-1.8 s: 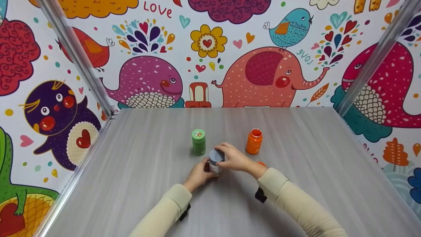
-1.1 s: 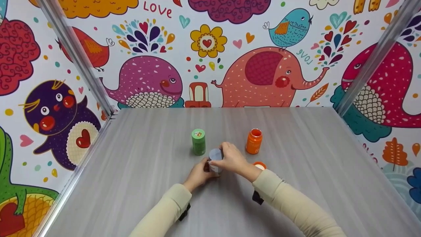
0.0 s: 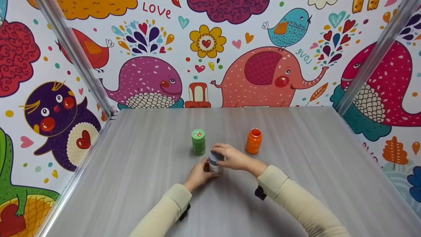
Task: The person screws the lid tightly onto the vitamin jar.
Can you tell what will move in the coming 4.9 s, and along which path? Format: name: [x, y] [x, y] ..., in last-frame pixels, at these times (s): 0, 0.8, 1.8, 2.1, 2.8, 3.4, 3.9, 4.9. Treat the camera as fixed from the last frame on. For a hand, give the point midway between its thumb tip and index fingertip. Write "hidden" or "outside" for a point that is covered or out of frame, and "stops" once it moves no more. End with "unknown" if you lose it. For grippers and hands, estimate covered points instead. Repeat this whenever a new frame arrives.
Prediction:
vitamin jar with white label: [215, 167] [215, 167] [218, 162] [222, 151] [223, 145] stops
gray jar lid: [216, 157] [216, 156] [218, 151] [222, 140] [223, 135] stops
orange vitamin jar: [254, 141] [254, 141] [254, 141] [254, 141] [254, 141] [254, 141] [254, 141] [231, 158]
right hand: [214, 160] [213, 159] [216, 154] [221, 145] [223, 139] [252, 132] [254, 138] [230, 155]

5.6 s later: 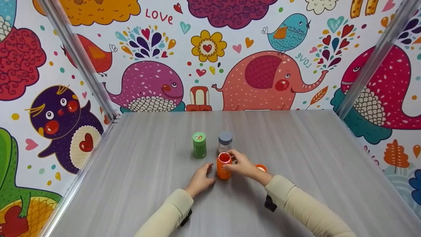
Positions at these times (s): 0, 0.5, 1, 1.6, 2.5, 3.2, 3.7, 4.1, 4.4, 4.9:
orange jar lid: [261, 169] [261, 169] [260, 171] [260, 171] [258, 169] [242, 158] [238, 157] [235, 156] [230, 156] [225, 157]
left hand: [214, 175] [216, 174] [221, 172] [224, 172] stops
right hand: [223, 163] [247, 162] [260, 174] [260, 174] [257, 173] [241, 163] [238, 161] [232, 160] [226, 161] [222, 162]

